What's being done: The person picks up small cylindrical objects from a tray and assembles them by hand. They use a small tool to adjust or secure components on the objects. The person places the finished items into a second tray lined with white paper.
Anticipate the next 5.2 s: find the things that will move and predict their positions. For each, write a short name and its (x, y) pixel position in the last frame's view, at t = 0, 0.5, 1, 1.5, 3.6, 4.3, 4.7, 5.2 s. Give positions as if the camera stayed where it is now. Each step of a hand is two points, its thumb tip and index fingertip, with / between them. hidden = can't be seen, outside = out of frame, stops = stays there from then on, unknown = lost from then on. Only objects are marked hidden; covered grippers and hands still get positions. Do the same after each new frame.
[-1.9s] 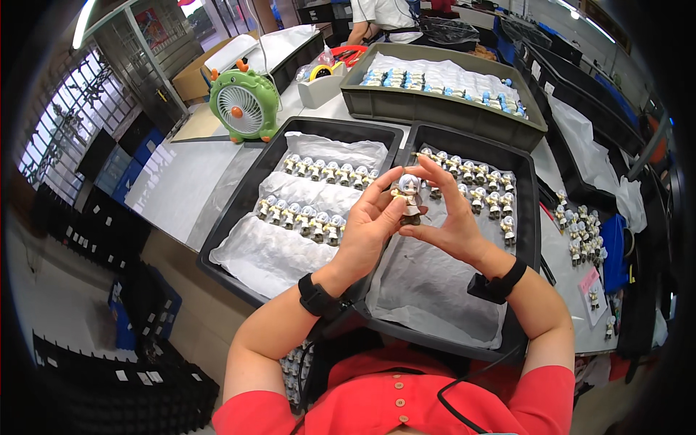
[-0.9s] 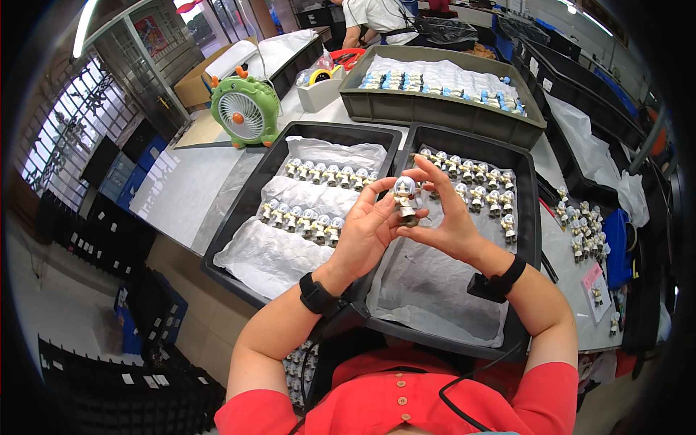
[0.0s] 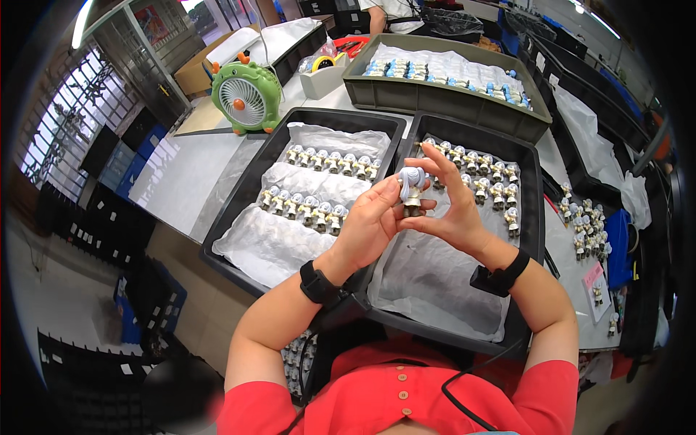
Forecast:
white figurine with pale blue hair: (412, 190) (412, 193) (386, 197) (320, 281) hidden hidden hidden hidden
white figurine with pale blue hair: (467, 183) (467, 183) hidden hidden (411, 187) stops
left hand: (391, 178)/(418, 171) (391, 176)/(419, 174) (382, 192)/(389, 180) (304, 279)/(303, 264) (416, 197)/(412, 167) (416, 203)/(405, 169) (403, 190)/(403, 166) (391, 185)/(398, 163)
right hand: (404, 225)/(426, 146) (403, 228)/(419, 152) (410, 224)/(411, 164) (442, 164)/(440, 148) (411, 219)/(419, 152) (405, 219)/(414, 153) (406, 220)/(420, 147) (409, 215)/(424, 143)

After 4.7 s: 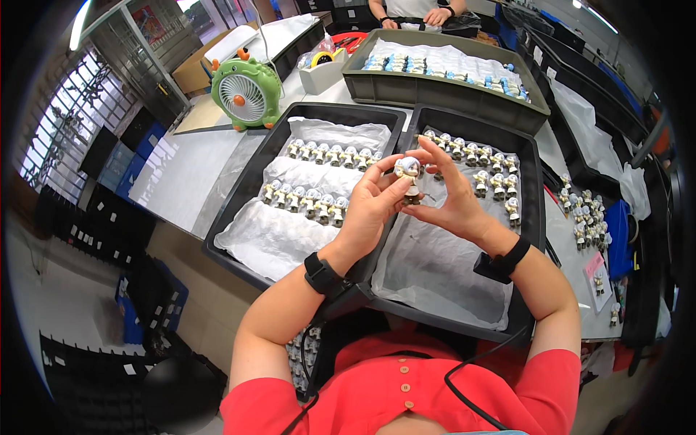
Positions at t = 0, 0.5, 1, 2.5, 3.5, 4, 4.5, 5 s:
left hand: (405, 180)/(405, 157) (394, 175)/(400, 153) (401, 175)/(419, 168) (394, 177)/(401, 155) (384, 167)/(402, 156) (381, 170)/(398, 158) (384, 176)/(394, 159) (383, 175)/(394, 158)
right hand: (409, 210)/(422, 138) (412, 205)/(426, 133) (409, 212)/(418, 145) (411, 207)/(408, 153) stops

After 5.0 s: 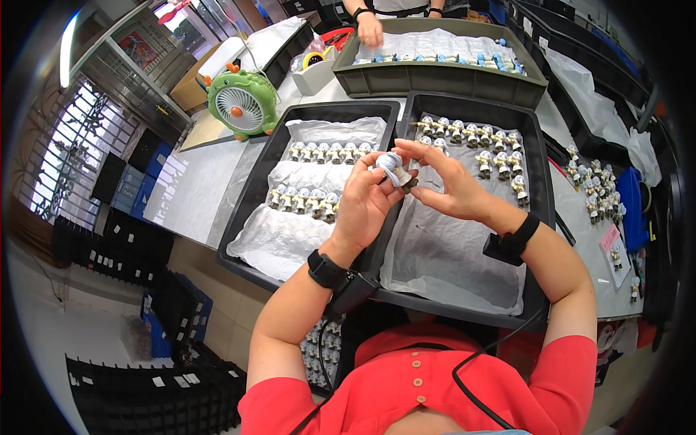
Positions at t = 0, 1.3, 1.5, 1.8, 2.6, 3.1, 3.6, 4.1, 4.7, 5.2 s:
white figurine with pale blue hair: (396, 172) (382, 177) (387, 172) (387, 172) (392, 174) (387, 177) (392, 181) stops
black pen-shaped tool: (565, 228) (552, 220) (551, 219) (585, 153) (419, 182) (409, 192) stops
left hand: (378, 168)/(389, 149) (361, 172)/(374, 155) (368, 166)/(386, 152) (366, 167)/(385, 156) (373, 169)/(383, 149) (372, 173)/(385, 148) (380, 175)/(392, 154) (381, 176)/(394, 157) unknown
right hand: (417, 192)/(401, 141) (533, 207)/(537, 194) (542, 208)/(544, 208) (572, 120)/(567, 115) (422, 197)/(408, 162) (415, 208)/(407, 174) (418, 209)/(410, 177) stops

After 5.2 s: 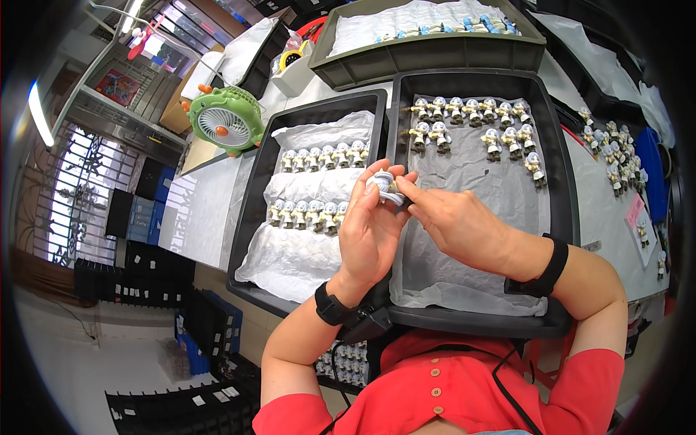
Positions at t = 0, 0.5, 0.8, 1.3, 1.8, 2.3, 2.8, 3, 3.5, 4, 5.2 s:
white figurine with pale blue hair: (387, 189) (387, 190) (387, 190) (388, 190) (387, 190) (388, 190) (388, 190) (392, 188) (398, 184) (403, 185) (405, 206)
black pen-shaped tool: (406, 202) (405, 203) (406, 203) (406, 203) (406, 203) (407, 203) (408, 204) (413, 196) (487, 166) (501, 169) (463, 242)
left hand: (372, 186)/(384, 159) (372, 186)/(385, 159) (373, 187)/(385, 160) (372, 186)/(386, 161) (370, 185)/(385, 160) (371, 186)/(386, 162) (371, 186)/(387, 162) (363, 181)/(383, 159) (368, 175)/(393, 154) (376, 174)/(400, 155) (381, 192)/(405, 178)
right hand: (423, 216)/(406, 181) (425, 218)/(407, 182) (424, 217)/(407, 184) (423, 215)/(406, 183) (426, 217)/(406, 183) (426, 216)/(406, 184) (421, 216)/(406, 185) (422, 200)/(404, 172) (475, 137)/(428, 124) (475, 152)/(445, 157) (429, 221)/(423, 221)

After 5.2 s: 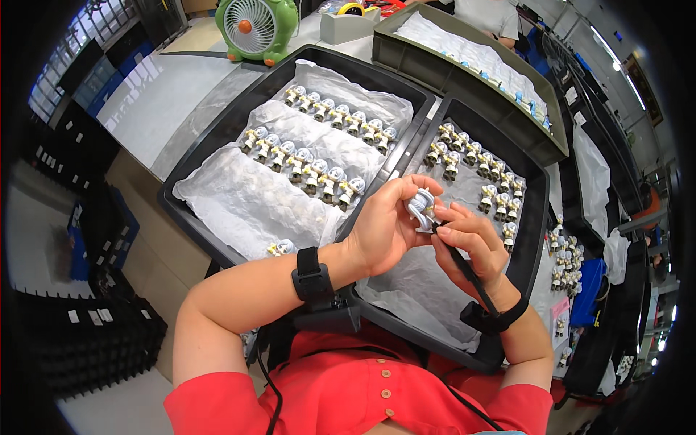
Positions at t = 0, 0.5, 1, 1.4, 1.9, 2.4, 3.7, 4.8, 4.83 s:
black pen-shaped tool: (464, 268) (467, 268) (471, 266) (470, 265) (471, 267) (472, 268) (470, 270) (484, 261) (487, 259)
left hand: (410, 185)/(437, 186) (409, 187)/(433, 191) (408, 186)/(431, 189) (409, 186)/(432, 189) (409, 185)/(433, 188) (410, 187)/(432, 189) (411, 187)/(433, 189) (404, 173)/(426, 179) (402, 170)/(425, 177)
right hand: (437, 234)/(442, 233) (437, 237)/(442, 232) (439, 235)/(446, 230) (440, 236)/(447, 231) (440, 236)/(446, 233) (440, 236)/(446, 232) (438, 237)/(446, 234) (450, 231)/(466, 226) (453, 229)/(471, 223)

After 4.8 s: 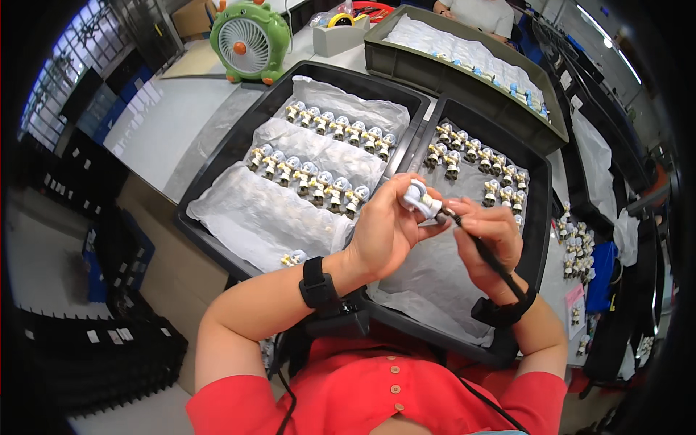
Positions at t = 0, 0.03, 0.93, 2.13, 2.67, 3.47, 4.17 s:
black pen-shaped tool: (486, 254) (489, 252) (486, 246) (481, 249) (486, 245) (489, 241) (491, 233)
left hand: (402, 178)/(424, 181) (401, 175)/(422, 180) (401, 171)/(426, 169) (415, 181)/(440, 171) (414, 180)/(439, 173) unknown
right hand: (451, 229)/(465, 223) (454, 226)/(469, 219) (453, 219)/(464, 212) (447, 225)/(456, 219) (450, 222)/(457, 215) (451, 217)/(458, 209) (452, 213)/(457, 207)

